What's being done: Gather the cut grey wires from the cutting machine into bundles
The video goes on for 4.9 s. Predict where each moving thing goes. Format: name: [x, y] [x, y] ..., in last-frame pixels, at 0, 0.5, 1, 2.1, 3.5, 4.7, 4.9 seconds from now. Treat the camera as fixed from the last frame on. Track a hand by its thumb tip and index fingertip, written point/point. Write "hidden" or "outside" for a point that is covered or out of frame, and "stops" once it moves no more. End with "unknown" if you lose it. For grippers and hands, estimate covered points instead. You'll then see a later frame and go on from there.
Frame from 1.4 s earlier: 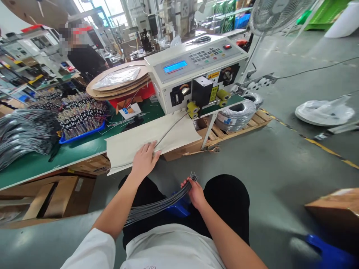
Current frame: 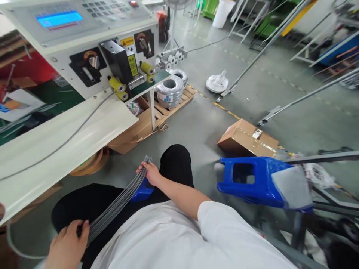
bundle of grey wires: [115, 208] [116, 209] [118, 205] [115, 209] [118, 208] [119, 201] [120, 202]
cut grey wire: [61, 146] [61, 146] [25, 166] [75, 241] hidden hidden hidden
cut grey wire: hidden hidden hidden hidden [71, 151] [97, 209] [95, 215]
left hand: [85, 225]/[82, 224] [103, 190]/[102, 186] [93, 143]/[73, 132] [110, 221]/[113, 213] [101, 215]/[100, 220] [114, 199]/[113, 199] [114, 203]/[115, 203]
right hand: [142, 161]/[142, 164] [141, 163]/[141, 165] [140, 163]/[140, 165] [139, 165]/[139, 165] [140, 168]/[138, 166] stops

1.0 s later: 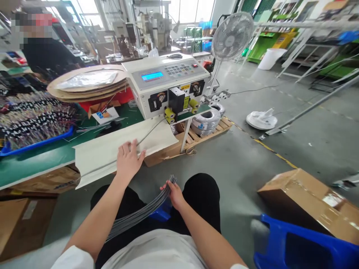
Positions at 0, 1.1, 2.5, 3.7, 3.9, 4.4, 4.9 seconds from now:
bundle of grey wires: [141, 214] [138, 216] [140, 218] [144, 210] [144, 212] [136, 216] [134, 224]
cut grey wire: [125, 155] [113, 227] hidden hidden hidden hidden hidden
cut grey wire: hidden hidden [125, 152] [122, 210] [119, 214] [109, 216] hidden
left hand: [144, 151]/[136, 139] [132, 227]/[135, 220] [126, 217]/[123, 222] [141, 205]/[139, 205] [139, 210]/[139, 210] [120, 210]/[116, 209] [120, 207]/[117, 210]

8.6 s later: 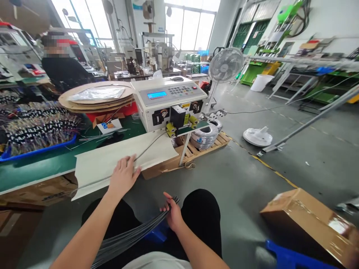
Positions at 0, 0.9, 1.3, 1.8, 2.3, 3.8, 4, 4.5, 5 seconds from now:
bundle of grey wires: [135, 235] [134, 230] [132, 236] [132, 237] [134, 239] [135, 232] [133, 235] [129, 241] [137, 239]
cut grey wire: [123, 168] [104, 237] [110, 243] hidden hidden hidden hidden hidden hidden
cut grey wire: hidden hidden [132, 168] [132, 168] [132, 168] [107, 239] [106, 244] hidden hidden
cut grey wire: hidden hidden hidden hidden hidden hidden [154, 135] [154, 135] [124, 166]
left hand: [140, 168]/[134, 156] [117, 241]/[124, 235] [117, 246]/[124, 236] unknown
right hand: [168, 199]/[167, 193] [167, 201]/[164, 191] [166, 200]/[163, 193] [167, 201]/[164, 193] [167, 202]/[163, 195] [168, 200]/[165, 194] [167, 202]/[164, 194] [165, 203]/[163, 197] [167, 203]/[165, 200]

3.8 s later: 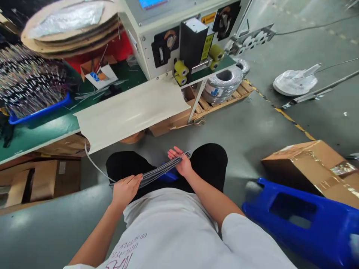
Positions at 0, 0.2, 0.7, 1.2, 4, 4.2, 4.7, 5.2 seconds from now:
cut grey wire: hidden [159, 85] [159, 85] [130, 124] hidden hidden hidden hidden
left hand: [140, 179]/[142, 175] [139, 183]/[141, 180] [142, 179]/[143, 174] [151, 130]/[149, 115] unknown

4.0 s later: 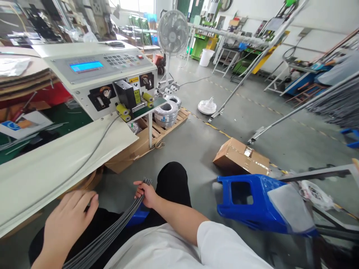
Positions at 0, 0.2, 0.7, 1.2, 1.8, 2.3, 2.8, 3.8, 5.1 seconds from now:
bundle of grey wires: [111, 234] [105, 237] [110, 231] [108, 233] [113, 226] [112, 230] [111, 230] [124, 217] [105, 233]
cut grey wire: [73, 176] [69, 173] [76, 171] [75, 182] [72, 262] hidden hidden hidden hidden
cut grey wire: hidden hidden hidden hidden hidden [77, 163] [77, 163] [75, 163] [71, 251]

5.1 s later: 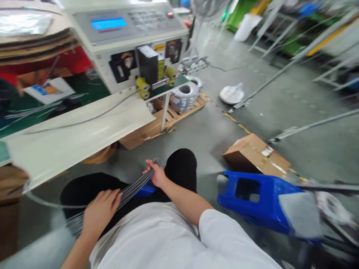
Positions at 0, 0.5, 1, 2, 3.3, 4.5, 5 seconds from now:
bundle of grey wires: [121, 197] [133, 190] [127, 196] [120, 199] [123, 199] [128, 193] [130, 185]
cut grey wire: [84, 121] [84, 121] [84, 121] [95, 149] [89, 215] hidden hidden
right hand: [151, 163]/[148, 161] [152, 163]/[148, 160] [151, 164]/[147, 161] [151, 164]/[147, 160] [150, 162]/[147, 163] [153, 158]/[149, 160] [156, 153]/[152, 155]

